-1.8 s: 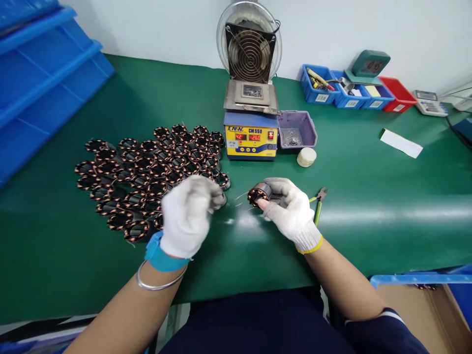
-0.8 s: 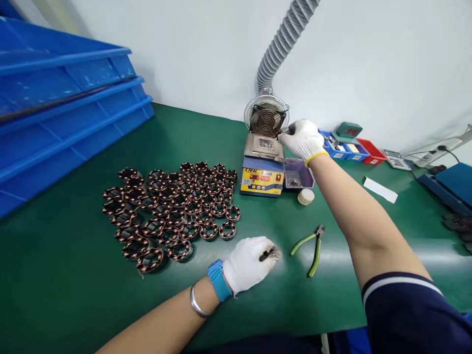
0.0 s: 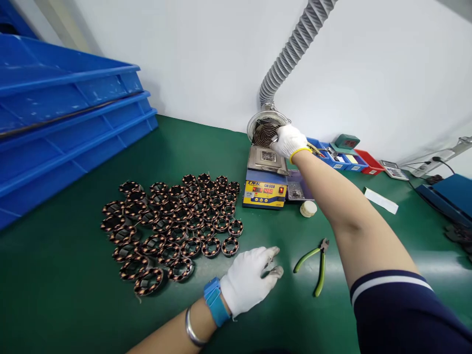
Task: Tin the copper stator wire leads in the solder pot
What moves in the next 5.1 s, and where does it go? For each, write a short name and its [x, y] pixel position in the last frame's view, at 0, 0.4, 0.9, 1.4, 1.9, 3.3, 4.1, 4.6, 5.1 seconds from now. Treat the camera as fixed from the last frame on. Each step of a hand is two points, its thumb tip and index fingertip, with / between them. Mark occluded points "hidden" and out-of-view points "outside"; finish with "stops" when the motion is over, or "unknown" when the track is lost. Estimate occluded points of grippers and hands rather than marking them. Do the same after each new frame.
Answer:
copper-wound stator: [274, 139] [260, 201] [265, 237] [284, 149] [279, 147] [286, 144] [284, 169] [297, 233] hidden
copper-wound stator: [230, 246] [230, 246] [230, 246] hidden hidden hidden [255, 246] [257, 245] [262, 248]
left hand: [277, 270]/[279, 252] [264, 244]/[252, 220] [257, 243]/[258, 231] [264, 246]/[256, 227] [264, 256]/[259, 233] [267, 256]/[265, 230] [258, 246]/[254, 220] [264, 248]/[255, 225] [269, 254]/[263, 232]
right hand: [275, 142]/[280, 136] [258, 202]/[262, 194] [268, 235]/[264, 235] [281, 151]/[284, 144] [276, 150]/[278, 145] [280, 148]/[283, 141] [285, 171]/[281, 164] [289, 236]/[287, 223] unknown

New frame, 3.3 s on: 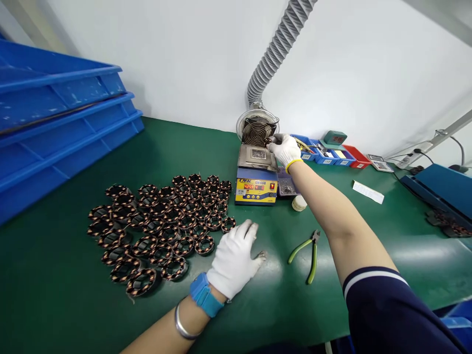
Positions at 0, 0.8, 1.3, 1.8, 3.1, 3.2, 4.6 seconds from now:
copper-wound stator: [274, 142] [273, 165] [288, 225] hidden [286, 229] stops
left hand: [261, 250]/[257, 225] [251, 241]/[246, 216] [257, 243]/[247, 221] [262, 247]/[256, 227] [261, 252]/[258, 231] stops
right hand: [269, 145]/[272, 138] [273, 166]/[270, 160] [281, 229]/[278, 217] unknown

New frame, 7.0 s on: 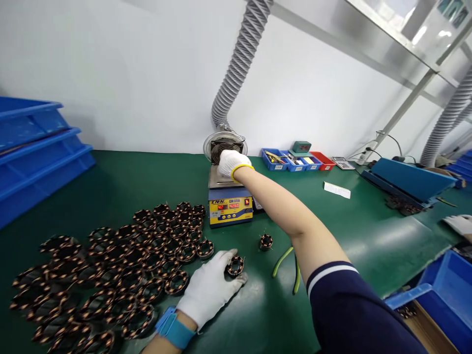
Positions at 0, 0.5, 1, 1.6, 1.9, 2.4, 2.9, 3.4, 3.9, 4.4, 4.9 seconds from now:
copper-wound stator: [235, 265] [235, 266] [235, 267] [235, 265] [234, 266] [235, 266] [234, 265] [229, 265] [230, 257] [236, 247] [237, 244]
flat metal scraper blade: hidden hidden hidden [234, 177] [236, 177] [268, 195] [253, 183] [235, 192] stops
left hand: [240, 272]/[237, 251] [241, 273]/[237, 251] [242, 273]/[238, 251] [242, 273]/[237, 252] [242, 273]/[237, 252] [243, 274]/[236, 252] [246, 264]/[232, 260] [241, 266]/[231, 250] [233, 263]/[230, 258] [193, 254]/[203, 263] [212, 253]/[217, 250]

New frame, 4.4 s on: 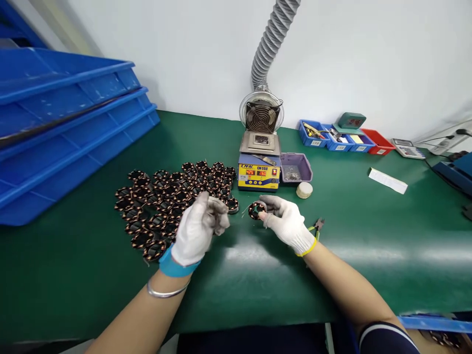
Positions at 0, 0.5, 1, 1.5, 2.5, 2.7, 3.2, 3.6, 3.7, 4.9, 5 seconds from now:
copper-wound stator: [257, 209] [259, 207] [258, 208] [260, 209] [266, 208] [283, 164] [267, 121] [262, 127] [262, 127] [262, 167] [264, 162]
left hand: [218, 202]/[226, 214] [235, 207]/[240, 207] [254, 219]/[253, 229] [248, 217]/[245, 223] unknown
right hand: [258, 214]/[257, 200] [262, 206]/[258, 197] [258, 214]/[258, 196] [259, 215]/[260, 198] [263, 216]/[263, 195] [278, 173]/[277, 157] [268, 128]/[268, 120] [267, 134]/[264, 125] [267, 132]/[264, 123] [256, 180]/[255, 166] unknown

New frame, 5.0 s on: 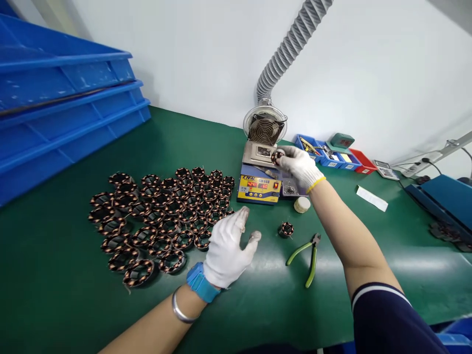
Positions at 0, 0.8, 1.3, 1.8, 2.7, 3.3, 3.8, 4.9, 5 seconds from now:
copper-wound stator: [270, 178] [275, 149] [277, 147] [302, 216] [295, 225] stops
copper-wound stator: [229, 215] [235, 218] [235, 218] [245, 237] [250, 241] [251, 228] [258, 224] [259, 224] [268, 205]
left hand: [254, 233]/[248, 208] [252, 234]/[246, 216] [248, 230]/[240, 221] [252, 239]/[246, 237] [262, 250]/[252, 216] [250, 239]/[250, 230] [226, 219]/[234, 232] [255, 239]/[249, 250] [250, 235]/[247, 245]

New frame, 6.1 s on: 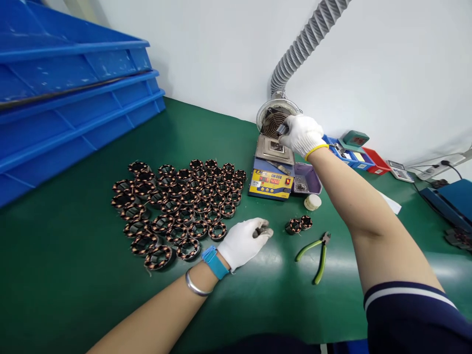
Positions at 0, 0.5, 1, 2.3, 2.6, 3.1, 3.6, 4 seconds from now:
copper-wound stator: [285, 128] [251, 207] [286, 163] [296, 140] [316, 184] [315, 225] stops
copper-wound stator: [217, 231] [217, 231] hidden [251, 215] [252, 220] [256, 228] [257, 231] [257, 226]
left hand: [269, 231]/[268, 225] [251, 217]/[248, 198] [264, 223]/[257, 204] [262, 229]/[255, 220] [260, 231]/[255, 224] [262, 233]/[258, 212] [262, 235]/[261, 216] [265, 235]/[257, 218]
right hand: [283, 138]/[287, 129] [252, 208]/[253, 198] [285, 168]/[285, 158] [294, 143]/[296, 142] [313, 187]/[307, 180] [319, 225]/[312, 223] [318, 219]/[313, 214] [256, 246]/[257, 214]

